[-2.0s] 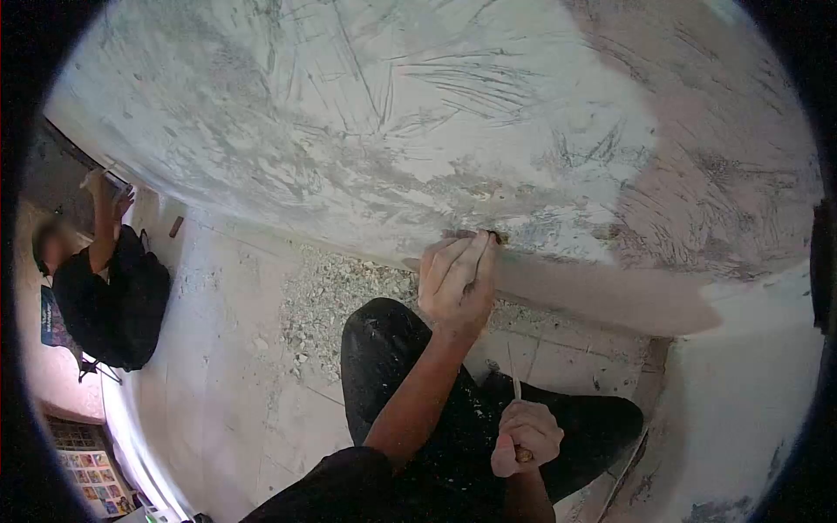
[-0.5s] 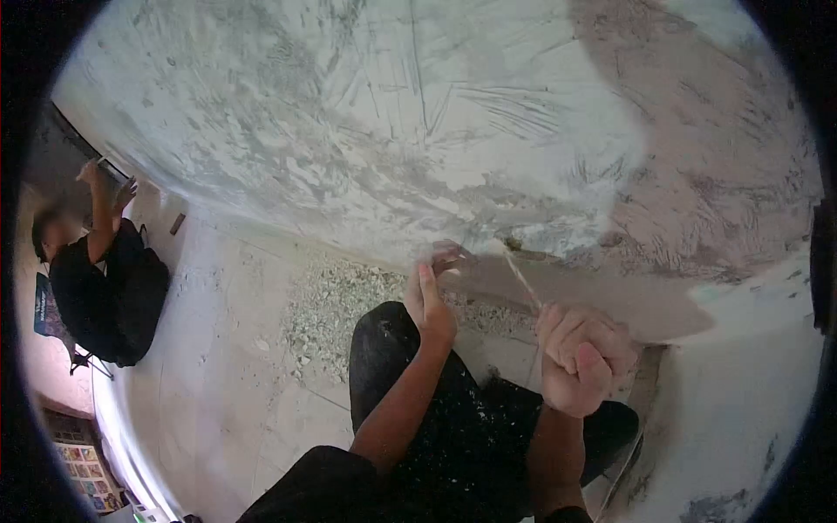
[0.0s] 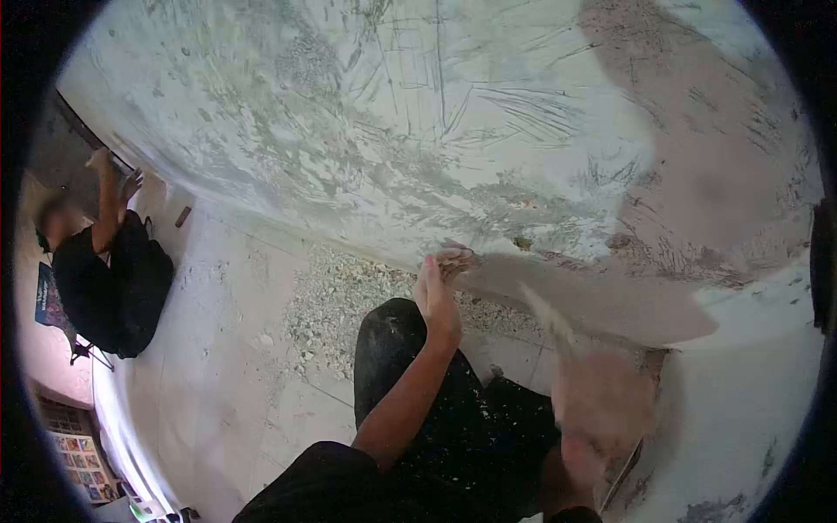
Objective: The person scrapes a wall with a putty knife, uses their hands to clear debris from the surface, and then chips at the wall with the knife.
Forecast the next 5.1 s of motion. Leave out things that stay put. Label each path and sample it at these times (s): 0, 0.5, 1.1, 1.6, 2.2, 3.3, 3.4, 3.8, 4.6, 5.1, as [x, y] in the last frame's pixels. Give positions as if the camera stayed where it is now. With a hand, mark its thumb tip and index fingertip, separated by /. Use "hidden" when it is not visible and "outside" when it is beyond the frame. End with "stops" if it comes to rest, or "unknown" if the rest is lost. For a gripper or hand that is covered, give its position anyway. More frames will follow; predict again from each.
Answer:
plaster-stained metal putty knife blade: [549, 320] [570, 347] [572, 364] [597, 346] [544, 436] [499, 416] [501, 407] [494, 414] [580, 309] [614, 287]
left hand: [426, 257]/[455, 250] [420, 249]/[451, 250] [426, 257]/[453, 257] [429, 261]/[455, 262] [546, 437]/[553, 408] [522, 365]/[512, 390] [511, 355]/[512, 386] [513, 365]/[523, 384] [559, 311]/[552, 301] [576, 286]/[564, 277]
right hand: [557, 404]/[561, 398] [563, 384]/[572, 389] [529, 450]/[551, 445] [552, 425]/[559, 413] [621, 450]/[596, 468] [564, 420]/[578, 412] [530, 439]/[545, 427] [490, 436]/[504, 421] [602, 327]/[606, 306] [621, 306]/[625, 304]

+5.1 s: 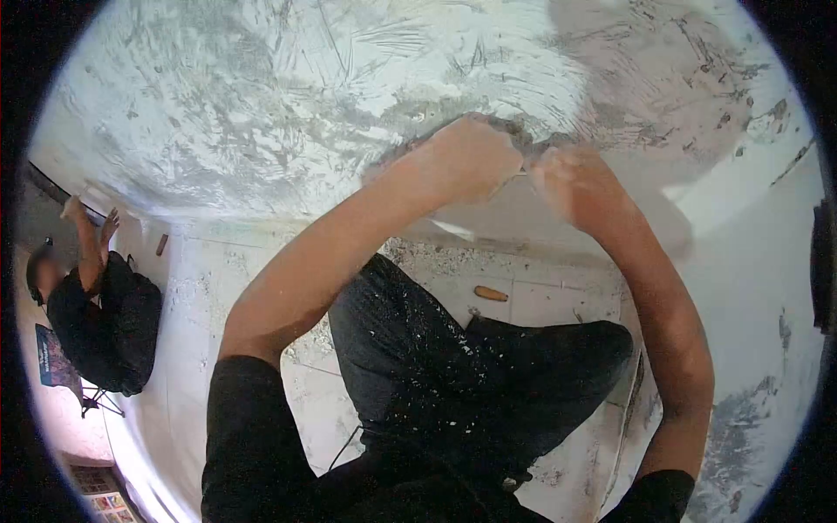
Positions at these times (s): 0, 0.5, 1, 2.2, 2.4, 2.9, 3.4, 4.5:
plaster-stained metal putty knife blade: [526, 166] [517, 182] [518, 184] [524, 161] [520, 178] [510, 182] [509, 190] [494, 194]
left hand: [490, 174]/[478, 171] [481, 179]/[477, 178] [481, 180]/[478, 179] [484, 169]/[483, 157] [488, 174]/[483, 168] [479, 186]/[476, 182] [479, 190]/[476, 188] [463, 188]/[452, 184]
right hand: [540, 182]/[543, 179] [538, 200]/[538, 198] [539, 201]/[536, 191] [544, 188]/[535, 174] [537, 183]/[524, 170] [524, 203]/[521, 195] [525, 205]/[516, 194] [516, 193]/[528, 195]

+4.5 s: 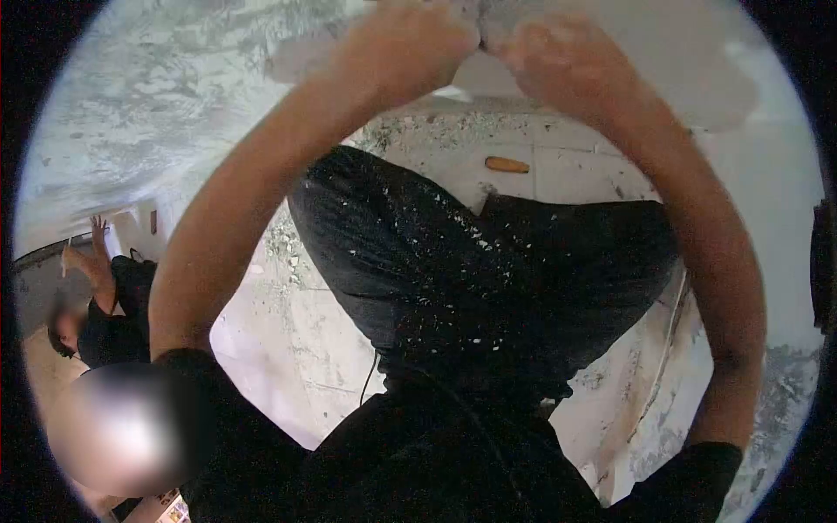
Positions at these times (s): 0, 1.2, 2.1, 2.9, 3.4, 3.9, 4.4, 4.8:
plaster-stained metal putty knife blade: [485, 41] [490, 29] [511, 69] outside outside outside stops
left hand: [431, 40]/[414, 38] [443, 40]/[422, 38] [456, 72]/[449, 72] outside outside [412, 14]/[393, 21] outside/[392, 3] [416, 9]/[390, 13]
right hand: [522, 36]/[544, 38] [535, 51]/[533, 32] [538, 95]/[515, 70] outside [504, 8]/[515, 5] [536, 21]/outside outside [524, 13]/outside

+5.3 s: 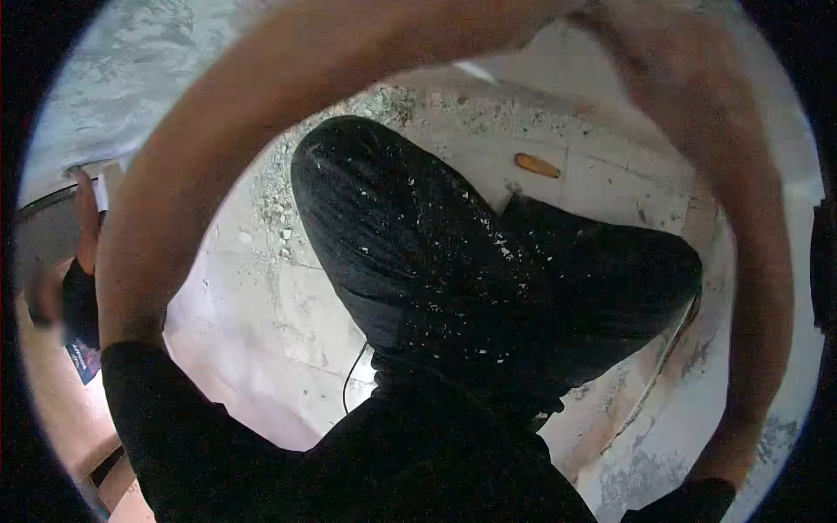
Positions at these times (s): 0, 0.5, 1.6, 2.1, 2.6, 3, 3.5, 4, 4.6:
plaster-stained metal putty knife blade: hidden hidden hidden [601, 56] [536, 169] [502, 122] [518, 129] [518, 142] [539, 170]
orange wooden putty knife handle: [536, 165] [536, 165] [536, 165] [536, 165] [536, 165] [536, 160] [597, 183] [631, 189] [659, 214]
left hand: [486, 31]/[460, 28] [517, 19]/[488, 19] [482, 9]/[461, 11] [498, 31]/[474, 31] [494, 173]/[479, 168] [512, 143]/[473, 159] [531, 138]/[520, 139] [530, 152]/[519, 167] [551, 182]/[531, 218]
right hand: [601, 38]/[588, 6] [643, 67]/[629, 35] [632, 51]/[630, 30] [621, 86]/[635, 69] [553, 202]/[578, 163] [534, 177]/[546, 153] [581, 192]/[601, 168] [624, 196]/[635, 171] [671, 223]/[683, 195]

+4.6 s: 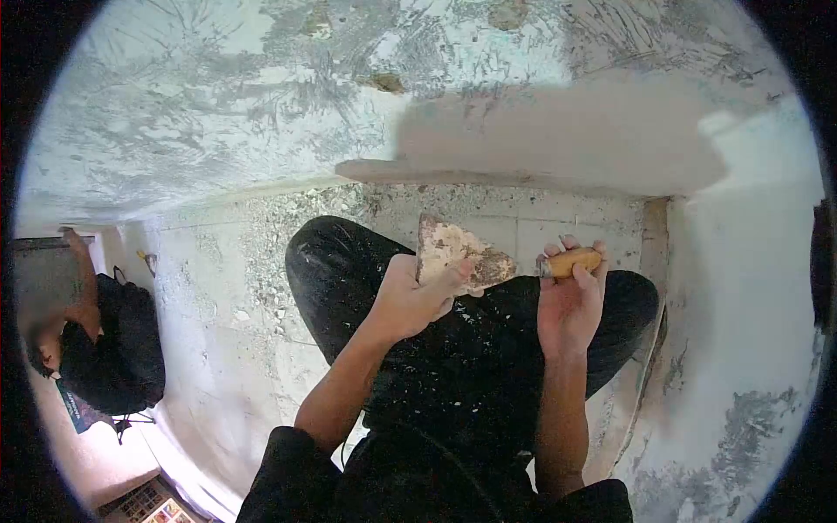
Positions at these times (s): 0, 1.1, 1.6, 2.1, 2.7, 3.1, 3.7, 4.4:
plaster-stained metal putty knife blade: [460, 254] [499, 119] [537, 137] [562, 150] [469, 127] [520, 126] [477, 118] [490, 112]
orange wooden putty knife handle: [572, 263] [551, 142] hidden hidden hidden hidden hidden hidden
left hand: [468, 261]/[460, 288] [487, 214]/[479, 210] [483, 208]/[478, 205] [475, 189]/[472, 189] [453, 175]/[474, 179] [440, 153]/[485, 172] [430, 152]/[475, 161] [463, 143]/[509, 152]
right hand: [581, 268]/[594, 241] [657, 162]/[623, 232] [551, 124]/[523, 170] [656, 261]/[623, 253] [583, 172]/[555, 157] [573, 255]/[544, 219] [567, 244]/[522, 257] [590, 284]/[628, 221]

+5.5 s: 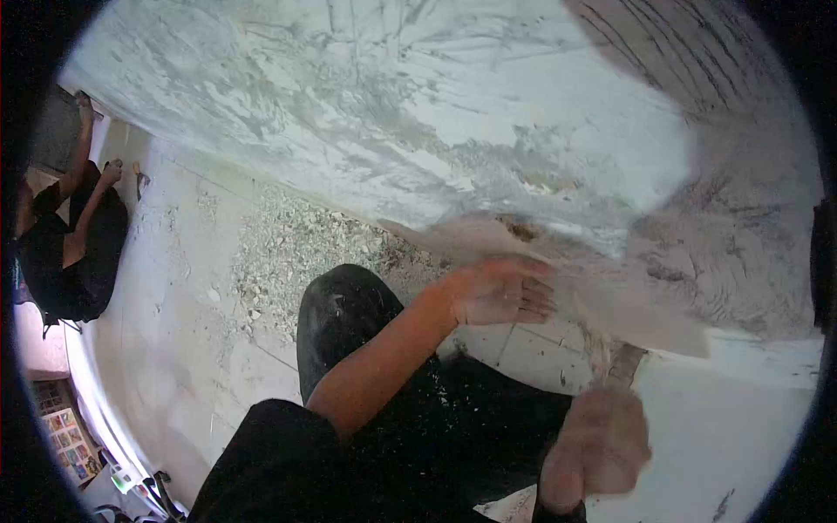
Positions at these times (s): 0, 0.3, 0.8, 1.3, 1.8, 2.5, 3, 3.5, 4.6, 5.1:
plaster-stained metal putty knife blade: [599, 348] [583, 339] [564, 314] [564, 337] [571, 338] [559, 343] [558, 319] [562, 303] [526, 306] [497, 284]
left hand: [543, 271]/[556, 286] [543, 271]/[558, 279] [540, 269]/[560, 282] [536, 261]/[548, 271] [541, 254]/[554, 265] [549, 253]/[560, 265] [558, 300]/[566, 279] [555, 273]/[567, 283] [526, 234]/[550, 274] [531, 238]/[556, 274]
right hand: [548, 448]/[566, 438] [543, 462]/[549, 447] [552, 390]/[560, 390] [483, 471]/[499, 460] [503, 409]/[521, 405] [488, 452]/[503, 422] [495, 419]/[524, 431] [525, 392]/[537, 400] [489, 404]/[512, 405] [469, 382]/[471, 394]

